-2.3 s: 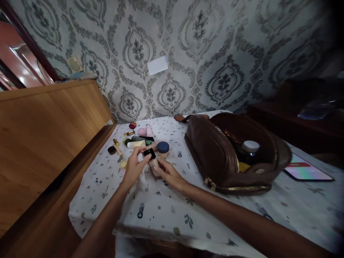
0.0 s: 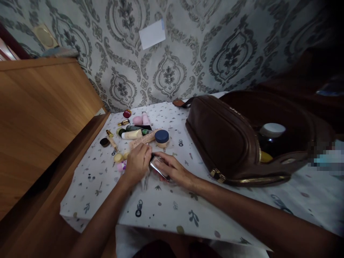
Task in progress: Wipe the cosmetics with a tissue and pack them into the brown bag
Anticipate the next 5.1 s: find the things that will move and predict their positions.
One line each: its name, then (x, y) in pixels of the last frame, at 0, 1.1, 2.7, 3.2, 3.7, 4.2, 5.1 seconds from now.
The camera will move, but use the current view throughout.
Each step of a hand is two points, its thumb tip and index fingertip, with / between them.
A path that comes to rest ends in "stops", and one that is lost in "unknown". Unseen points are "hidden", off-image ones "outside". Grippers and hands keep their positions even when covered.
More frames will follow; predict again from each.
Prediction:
beige foundation bottle with black cap: (159, 167) (161, 165) (163, 148) (160, 161) (163, 149) (163, 164) (160, 157)
white tissue: (146, 178) (150, 182) (166, 159) (150, 171) (167, 159) (147, 149) (167, 169)
left hand: (151, 149)/(153, 154) (157, 160)/(163, 156) (168, 180)/(179, 171) (147, 157)/(153, 143) (167, 179)/(182, 171) (149, 161)/(155, 147) (163, 176)/(174, 179)
right hand: (152, 161)/(148, 157) (152, 158)/(154, 163) (164, 143)/(160, 152) (158, 150)/(157, 156) (162, 147)/(162, 152) (157, 149)/(156, 158) (159, 149)/(161, 157)

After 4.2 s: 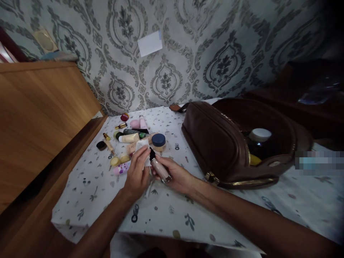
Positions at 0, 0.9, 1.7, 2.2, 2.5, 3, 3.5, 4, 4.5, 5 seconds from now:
beige foundation bottle with black cap: (159, 167) (156, 160) (161, 165) (159, 167) (159, 170) (158, 163) (160, 157) (154, 157) (157, 153) (164, 157)
white tissue: (144, 152) (164, 172) (153, 171) (142, 157) (149, 180) (150, 178) (158, 184) (153, 191) stops
left hand: (146, 165)/(152, 150) (159, 179)/(170, 182) (152, 173)/(161, 171) (144, 166)/(149, 157) (147, 163)/(149, 150) (148, 164)/(145, 153) (164, 174)/(154, 149) (161, 168)/(158, 161) (160, 166)/(161, 163) (161, 171)/(159, 162)
right hand: (154, 153)/(153, 161) (155, 153)/(158, 160) (156, 151)/(157, 159) (155, 155)/(153, 158) (154, 158)/(151, 159) (157, 152)/(156, 154) (161, 148)/(163, 145) (152, 161)/(155, 150) (154, 157)/(155, 150) (158, 166)/(157, 145)

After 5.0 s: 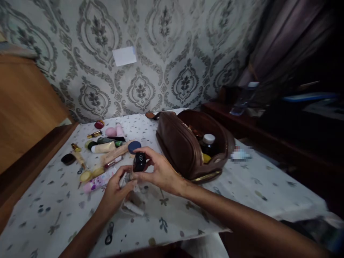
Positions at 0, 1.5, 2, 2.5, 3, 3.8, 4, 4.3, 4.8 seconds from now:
white tissue: (131, 199) hidden hidden hidden hidden hidden (145, 192) (133, 198) (117, 188)
left hand: (137, 178)/(135, 169) (181, 176)/(194, 150) (179, 171)/(194, 146) (178, 174)/(194, 149) (181, 180)/(193, 154) (153, 185)/(165, 165) (141, 195)/(150, 179) (131, 206)/(137, 190) (114, 191)/(114, 193)
right hand: (133, 175)/(132, 153) (222, 147)/(212, 143) (226, 156)/(212, 147) (223, 149)/(214, 143) (224, 149)/(215, 141) (215, 140)/(212, 142) (201, 162)/(200, 168) (155, 202)/(154, 206) (120, 186)/(115, 183)

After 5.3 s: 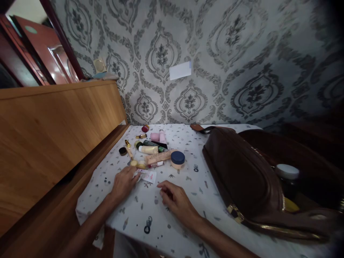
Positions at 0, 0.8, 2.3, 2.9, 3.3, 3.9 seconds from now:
white tissue: (137, 173) (133, 173) (148, 144) hidden hidden hidden
dark green bottle: (154, 145) (154, 145) (154, 145) (161, 148) (155, 142) (150, 147)
left hand: (138, 172)/(136, 173) (136, 171)/(135, 170) (149, 144)/(151, 144) (159, 150)/(163, 147) (155, 141)/(154, 140) (146, 137)/(142, 138)
right hand: (161, 191)/(156, 189) (163, 194)/(157, 192) (158, 196)/(152, 195) (155, 196)/(151, 193) (155, 196)/(151, 193) (161, 185)/(160, 171)

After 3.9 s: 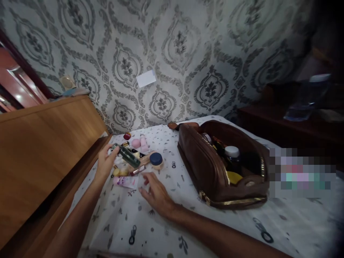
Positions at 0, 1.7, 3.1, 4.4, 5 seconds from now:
white tissue: hidden hidden (157, 183) (150, 192) (135, 193)
dark green bottle: (127, 156) (139, 181) (161, 174) (155, 185) (146, 189)
right hand: (142, 190)/(140, 176) (138, 191)/(137, 177) (159, 172)/(155, 167) (154, 180)/(155, 180) (153, 183)/(153, 183)

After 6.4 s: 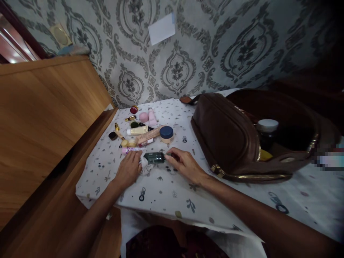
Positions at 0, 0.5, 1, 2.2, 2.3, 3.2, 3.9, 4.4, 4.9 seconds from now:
white tissue: (145, 163) (146, 166) (165, 164) (140, 158) (137, 160) (166, 168) (138, 153) (147, 158) (151, 137)
dark green bottle: (154, 158) (153, 157) (153, 158) (153, 159) (152, 160) hidden (151, 151) (154, 151) (199, 136)
left hand: (138, 163)/(143, 153) (143, 175)/(148, 161) (156, 164)/(162, 156) (136, 158)/(141, 154) (132, 158)/(137, 154) (157, 165)/(163, 158) (148, 155)/(146, 150) (143, 145)/(150, 147) (161, 144)/(160, 136)
right hand: (164, 155)/(166, 160) (165, 153)/(165, 157) (165, 156)/(163, 158) (164, 157)/(167, 163) (162, 162)/(162, 158) (161, 160)/(164, 166) (164, 153)/(160, 154) (163, 161)/(160, 150) (206, 138)/(200, 128)

